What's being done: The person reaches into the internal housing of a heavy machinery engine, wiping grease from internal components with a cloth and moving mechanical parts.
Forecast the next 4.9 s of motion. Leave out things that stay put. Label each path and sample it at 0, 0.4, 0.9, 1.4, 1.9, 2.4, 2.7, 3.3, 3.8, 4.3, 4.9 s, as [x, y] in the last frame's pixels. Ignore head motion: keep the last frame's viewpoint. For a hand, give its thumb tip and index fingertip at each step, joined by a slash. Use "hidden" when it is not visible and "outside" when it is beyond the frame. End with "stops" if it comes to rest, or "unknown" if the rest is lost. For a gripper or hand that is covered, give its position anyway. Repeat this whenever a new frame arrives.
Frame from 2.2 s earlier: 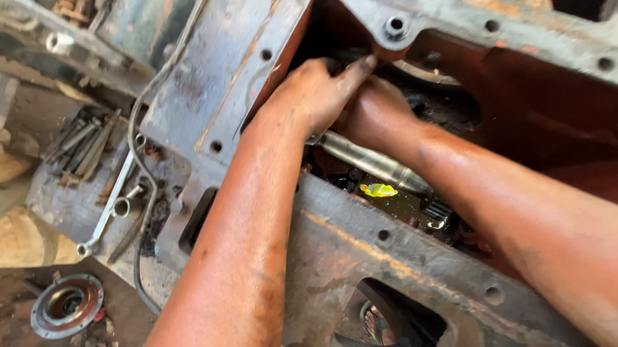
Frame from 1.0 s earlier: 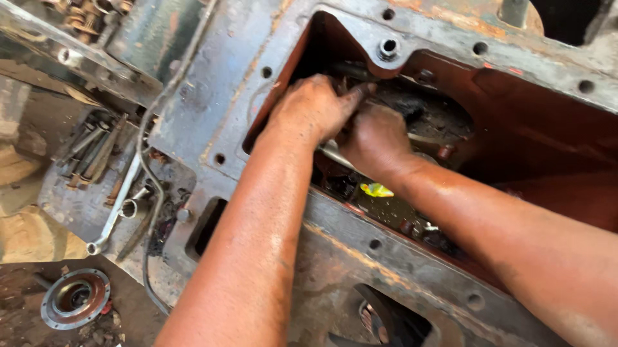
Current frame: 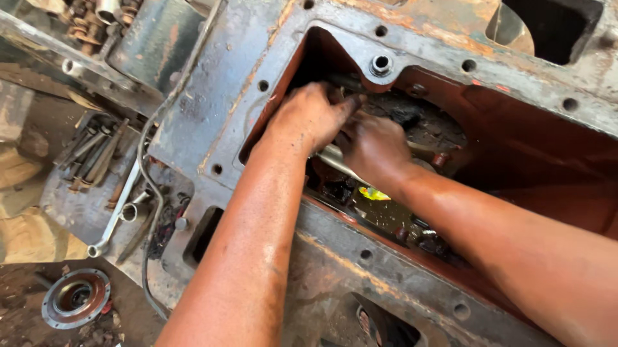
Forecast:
small metal wrench: [346, 136] hidden hidden hidden hidden hidden [345, 135] [353, 125] [353, 128] [351, 132] [346, 150]
right hand: [333, 141]/[338, 131] [339, 143]/[344, 133] [347, 142]/[347, 134] [349, 131]/[350, 119] [335, 135]/[332, 134] [345, 133]/[349, 134] [338, 137]/[346, 137] [339, 127]/[340, 111] [337, 127]/[344, 116] [335, 131]/[343, 123] [338, 135]/[346, 131]

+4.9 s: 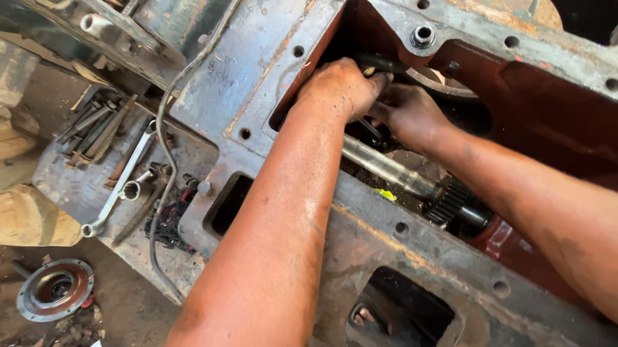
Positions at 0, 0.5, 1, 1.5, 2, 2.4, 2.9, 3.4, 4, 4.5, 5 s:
small metal wrench: [372, 125] [371, 127] [374, 115] [371, 120] [377, 114] [377, 117] [377, 120] [385, 108] [383, 117] hidden hidden
left hand: [386, 77]/[354, 79] [390, 76]/[357, 83] [388, 77]/[350, 78] [390, 81]/[356, 82] [391, 77]/[355, 76] [386, 77]/[353, 72] [388, 75]/[354, 78] [392, 72]/[353, 71] [393, 72]/[356, 71] [396, 73]/[354, 70] [398, 88]/[354, 77]
right hand: [366, 108]/[372, 106] [361, 105]/[367, 103] [366, 101]/[368, 108] [366, 104]/[370, 110] [371, 109]/[368, 101] [365, 104]/[368, 97] [376, 123]/[363, 113] [385, 106]/[375, 93] [381, 119]/[375, 102] [372, 115]/[378, 105] [367, 122]/[369, 120]

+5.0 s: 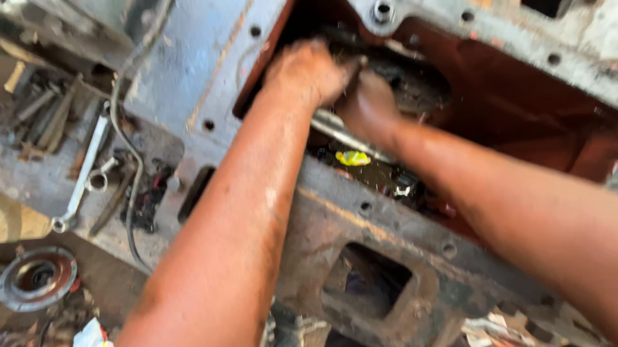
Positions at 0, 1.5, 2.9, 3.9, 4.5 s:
left hand: [365, 60]/[321, 47] [364, 48]/[321, 47] [356, 54]/[325, 53] [357, 40]/[317, 35] [349, 39]/[318, 36]
right hand: [337, 94]/[339, 92] [333, 84]/[330, 89] [336, 85]/[333, 74] [346, 74]/[348, 57] [341, 76]/[342, 59]

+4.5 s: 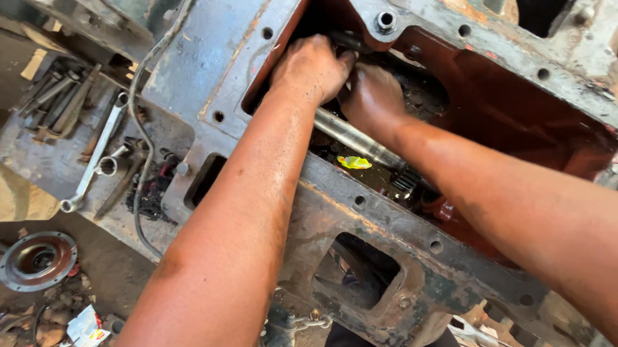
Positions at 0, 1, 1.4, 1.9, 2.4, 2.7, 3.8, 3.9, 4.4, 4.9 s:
small metal wrench: [348, 87] [357, 86] [359, 89] [359, 93] [360, 96] [357, 96] [347, 97] [346, 97] [349, 94] [352, 90]
left hand: [352, 55]/[324, 50] [365, 58]/[328, 50] [369, 57]/[328, 53] [367, 58]/[329, 51] [363, 59]/[328, 53] [363, 59]/[327, 51] [361, 56]/[325, 49] [360, 55]/[326, 50] [357, 54]/[323, 48] [353, 55]/[324, 49]
right hand: [343, 88]/[345, 72] [350, 91]/[353, 77] [350, 89]/[347, 83] [346, 85]/[346, 82] [350, 91]/[346, 78] [341, 83]/[338, 77] [346, 93]/[349, 88] [342, 98]/[342, 89] [348, 93]/[350, 78] [342, 88]/[345, 81]

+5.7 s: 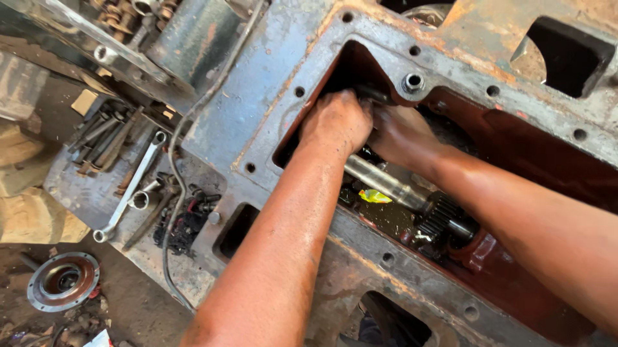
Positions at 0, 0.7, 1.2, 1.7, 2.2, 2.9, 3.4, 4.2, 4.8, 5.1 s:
right hand: [366, 132]/[365, 121] [357, 113]/[350, 110] [365, 133]/[363, 119] [366, 135]/[366, 125] [355, 131]/[362, 122] [354, 129]/[357, 120] [358, 133]/[364, 130] [348, 135]/[353, 130] [364, 134]/[366, 131] [358, 132]/[362, 127]

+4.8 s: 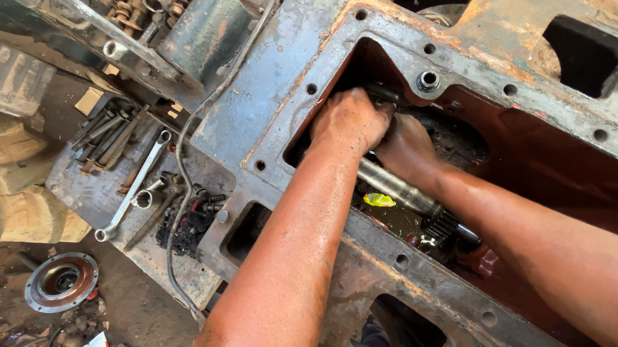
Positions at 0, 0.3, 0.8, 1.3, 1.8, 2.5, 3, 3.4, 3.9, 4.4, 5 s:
left hand: [391, 108]/[360, 99] [389, 108]/[359, 99] [388, 107]/[357, 101] [389, 106]/[357, 98] [388, 107]/[357, 102] [389, 108]/[357, 99] [389, 108]/[357, 102] [388, 107]/[357, 102] [388, 108]/[357, 101] [389, 107]/[357, 100] [423, 143]/[385, 132]
right hand: [374, 137]/[375, 133] [368, 135]/[371, 130] [366, 134]/[370, 124] [366, 127]/[369, 122] [359, 130]/[359, 133] [367, 137]/[372, 134] [368, 133]/[375, 127] [356, 132]/[359, 128] stops

